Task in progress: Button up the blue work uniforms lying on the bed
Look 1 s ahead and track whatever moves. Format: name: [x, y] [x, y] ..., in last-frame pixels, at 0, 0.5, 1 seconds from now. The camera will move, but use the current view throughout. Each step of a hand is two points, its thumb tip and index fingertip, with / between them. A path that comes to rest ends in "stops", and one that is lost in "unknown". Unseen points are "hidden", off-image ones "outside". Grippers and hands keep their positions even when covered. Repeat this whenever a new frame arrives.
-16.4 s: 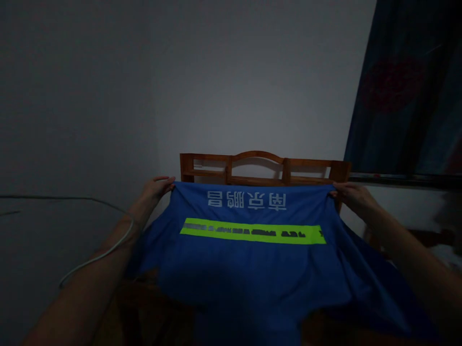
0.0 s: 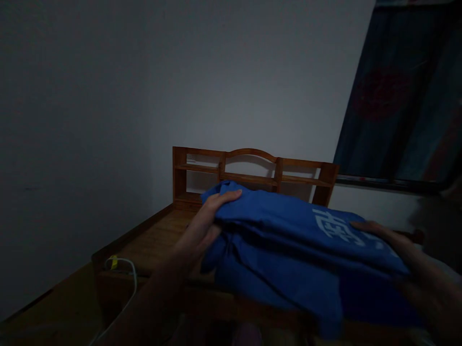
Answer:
blue work shirt with neon stripe: [292, 245] [345, 231] [336, 260]
left hand: [241, 194]/[243, 197] [318, 248]/[315, 252] [313, 267]/[302, 280]

